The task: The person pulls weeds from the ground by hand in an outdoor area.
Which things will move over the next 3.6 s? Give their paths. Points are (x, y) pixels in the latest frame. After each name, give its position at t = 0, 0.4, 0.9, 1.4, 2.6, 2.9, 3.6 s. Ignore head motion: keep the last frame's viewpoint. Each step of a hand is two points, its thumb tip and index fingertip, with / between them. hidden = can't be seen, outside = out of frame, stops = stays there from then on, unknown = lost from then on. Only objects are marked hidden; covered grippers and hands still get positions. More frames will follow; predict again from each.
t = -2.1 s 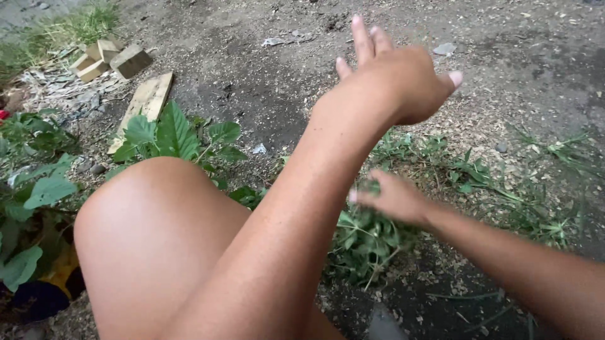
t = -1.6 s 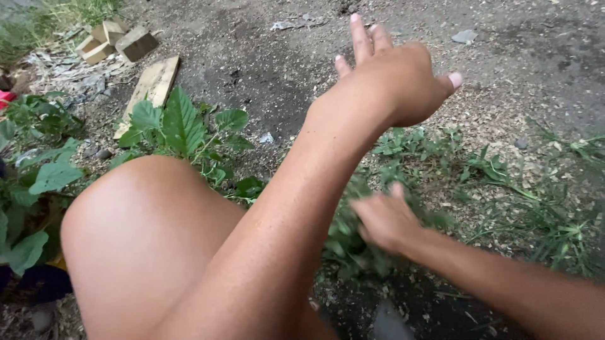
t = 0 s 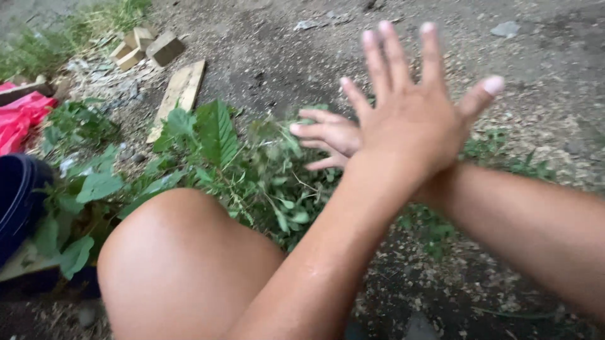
bunch of leafy weeds: (282, 178) (312, 183) stops
sprawling weed with reddish stems: (463, 165) (463, 165) (458, 213) (478, 185) (540, 158) (507, 164) (499, 175)
left hand: (497, 91)/(431, 32) (486, 87)/(423, 38) (494, 88)/(431, 38) (525, 82)/(449, 31) (521, 163)/(498, 109) (496, 171)/(477, 158) (533, 174)/(507, 160)
right hand: (303, 125)/(301, 124) (445, 188)/(434, 159) (453, 210)/(451, 205) (494, 193)/(491, 195) (507, 156)/(501, 156) (507, 156)/(499, 158) (570, 130)/(557, 134)

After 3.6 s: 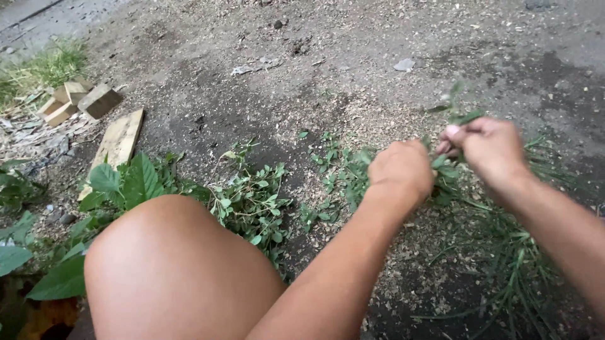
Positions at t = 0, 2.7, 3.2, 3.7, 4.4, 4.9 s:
sprawling weed with reddish stems: (397, 175) (360, 172) stops
right hand: (453, 131)/(445, 135) (499, 152)/(507, 168) (503, 160)/(491, 165) (429, 178)/(422, 179) (453, 186)/(454, 190) (436, 180)/(443, 183)

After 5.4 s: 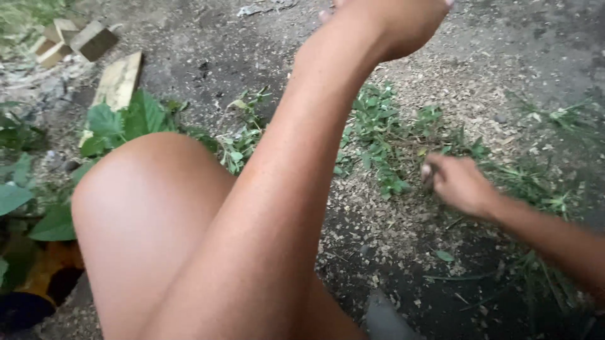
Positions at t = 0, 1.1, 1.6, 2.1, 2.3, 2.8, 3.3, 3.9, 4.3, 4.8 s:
small leafy weed sprig: (454, 156) (451, 158) (464, 167) (363, 172) (335, 160) hidden hidden hidden hidden hidden
left hand: (433, 5)/(408, 8) (436, 21)/outside (433, 30)/outside (440, 35)/outside (440, 42)/outside (443, 43)/outside (441, 39)/outside (428, 36)/outside (396, 60)/(355, 40) (387, 63)/(345, 44)
right hand: (433, 171)/(425, 171) (451, 155)/(455, 155) (458, 155)/(457, 149) (349, 155)/(356, 156) (336, 168)/(342, 159) (447, 157)/(457, 160) (458, 146)/(457, 147) (358, 128)/(370, 145) (449, 135)/(451, 140) (447, 169)/(465, 163)

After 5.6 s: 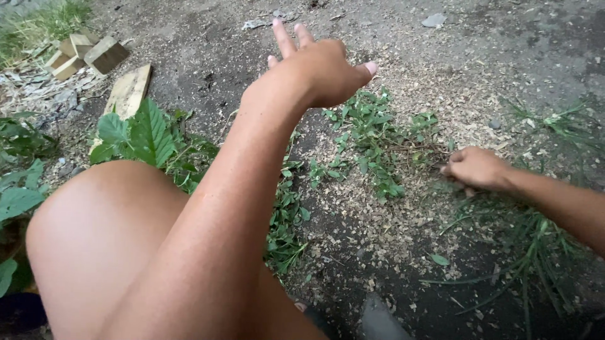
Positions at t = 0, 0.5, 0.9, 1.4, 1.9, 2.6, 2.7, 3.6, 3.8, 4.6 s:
sprawling weed with reddish stems: (380, 142) (375, 143) (364, 140) (381, 181) (435, 148) (505, 91) (518, 89) (532, 118) (517, 122) (500, 134)
left hand: (374, 69)/(332, 49) (372, 73)/(332, 56) (372, 74)/(335, 58) (375, 78)/(335, 59) (383, 80)/(344, 55) (443, 150)/(429, 130) (453, 149)/(441, 123) (438, 139)/(430, 145) (431, 139)/(427, 139) (420, 158)/(413, 146)
right hand: (443, 169)/(452, 180) (396, 172)/(401, 174) (393, 176)/(385, 170) (423, 150)/(421, 149) (463, 127)/(456, 133) (477, 120)/(465, 118) (476, 121)/(464, 119) (492, 124)/(471, 132) (456, 133)/(446, 146) (510, 127)/(509, 127)

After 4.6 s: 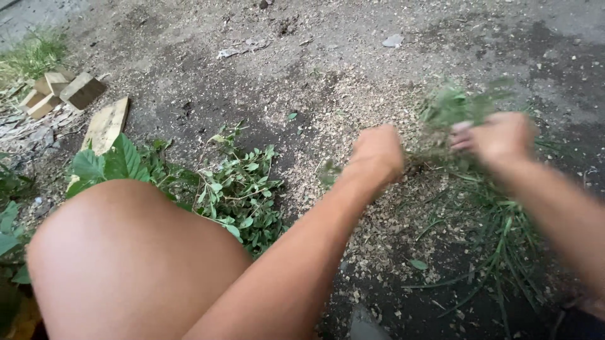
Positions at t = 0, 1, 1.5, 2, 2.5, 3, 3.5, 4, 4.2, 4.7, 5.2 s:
sprawling weed with reddish stems: (435, 132) (393, 178) (440, 170) (476, 173) (545, 131) (461, 147) (417, 193) (460, 167) (467, 151) (475, 85) (196, 149)
left hand: (394, 162)/(388, 151) (414, 163)/(403, 175) (409, 185)/(395, 182) (384, 168)/(377, 158) (365, 167)/(361, 160) (366, 170)/(364, 171) (393, 168)/(396, 174) (378, 161)/(376, 157) (376, 156)/(382, 164) (373, 164)/(373, 167) (391, 164)/(388, 156)
right hand: (474, 128)/(474, 128) (411, 163)/(408, 173) (434, 156)/(434, 163) (449, 151)/(455, 167) (528, 103)/(525, 118) (477, 105)/(469, 107) (402, 165)/(406, 175) (456, 150)/(459, 145) (479, 106)/(472, 116) (460, 15)/(460, 30) (183, 93)/(205, 85)

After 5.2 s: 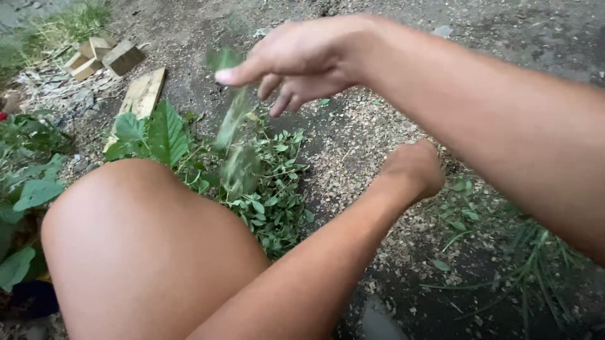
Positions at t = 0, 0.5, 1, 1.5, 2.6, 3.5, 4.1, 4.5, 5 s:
sprawling weed with reddish stems: (234, 132) (253, 184) stops
weed stem with few leaves: hidden (449, 183) (459, 177) (469, 179) (458, 193) (441, 175) (457, 172) (454, 168) (459, 169)
left hand: (426, 167)/(422, 159) (446, 173)/(423, 179) (453, 177)/(430, 182) (335, 172)/(335, 164) (447, 168)/(443, 176) (450, 157)/(451, 163) (447, 165)/(446, 168) (445, 171)/(451, 173) (456, 171)/(461, 172)
right hand: (233, 74)/(251, 69) (448, 158)/(449, 173) (453, 163)/(452, 167) (464, 146)/(457, 157) (453, 177)/(452, 185) (439, 176)/(435, 188) (462, 165)/(465, 174) (462, 175)/(459, 188) (468, 179)/(466, 187)

